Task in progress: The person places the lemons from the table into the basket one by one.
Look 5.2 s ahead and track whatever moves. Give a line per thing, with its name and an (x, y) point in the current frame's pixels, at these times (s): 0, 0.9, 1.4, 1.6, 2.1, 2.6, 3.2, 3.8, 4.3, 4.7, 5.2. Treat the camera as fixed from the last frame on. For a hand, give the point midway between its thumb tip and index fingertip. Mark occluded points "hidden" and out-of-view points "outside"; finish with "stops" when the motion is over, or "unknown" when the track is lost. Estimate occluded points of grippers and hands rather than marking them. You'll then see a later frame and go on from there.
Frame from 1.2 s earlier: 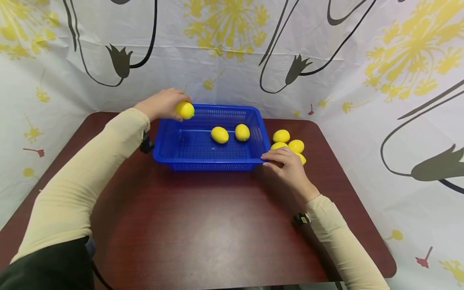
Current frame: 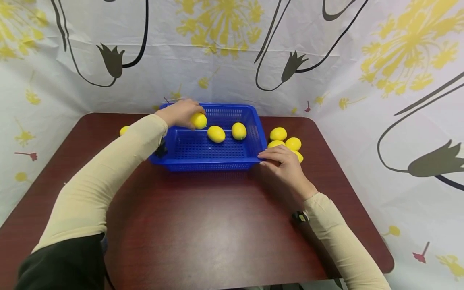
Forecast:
yellow lemon: (198, 121) (203, 127) (204, 130) (206, 130) (209, 130) stops
yellow lemon: (216, 135) (216, 135) (216, 135) (216, 135) (221, 133) (223, 132) stops
left hand: (204, 123) (209, 129) (210, 132) (211, 132) (214, 132) stops

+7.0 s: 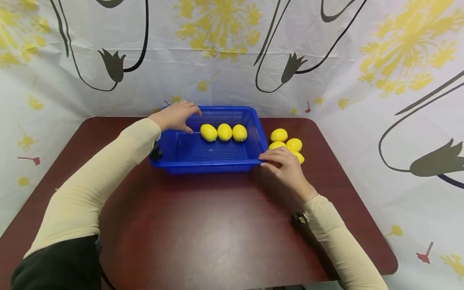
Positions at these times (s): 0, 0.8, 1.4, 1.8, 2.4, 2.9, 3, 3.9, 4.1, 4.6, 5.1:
left hand: (201, 124) (173, 117) (154, 119) (146, 127) (141, 132) (140, 135) (140, 136) (140, 138) (140, 138) (140, 141) (141, 135)

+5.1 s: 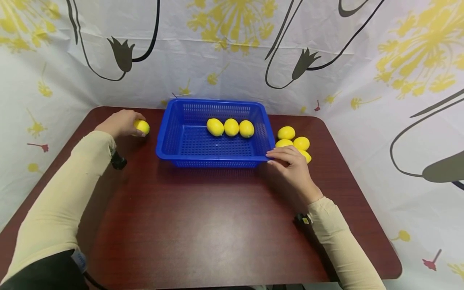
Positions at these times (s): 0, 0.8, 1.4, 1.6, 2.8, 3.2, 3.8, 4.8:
yellow lemon: (141, 126) (145, 111) (160, 103) (169, 102) (198, 113) (201, 118) (201, 122) (203, 126)
left hand: (149, 128) (153, 112) (168, 105) (177, 104) (204, 116) (207, 121) (207, 124) (209, 128)

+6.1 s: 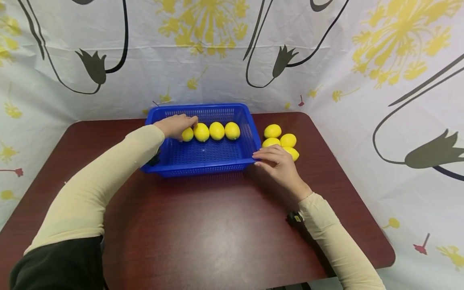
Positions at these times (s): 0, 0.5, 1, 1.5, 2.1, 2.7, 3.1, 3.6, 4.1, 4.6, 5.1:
left hand: (193, 134) (194, 133) (195, 132) (193, 126) (185, 118) (157, 131) (145, 147) (144, 163) (147, 169) stops

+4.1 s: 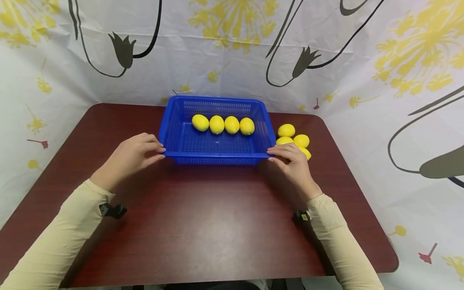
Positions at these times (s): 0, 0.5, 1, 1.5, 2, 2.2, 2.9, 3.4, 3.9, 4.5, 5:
yellow lemon: (305, 154) (305, 154) (305, 154) (305, 154) (297, 152) (297, 152) (296, 154) (298, 151) (299, 144) (300, 137) (299, 141)
right hand: (273, 156) (273, 156) (273, 156) (282, 148) (296, 151) (296, 152) (298, 153) (299, 151) (300, 143) (301, 138) (298, 139)

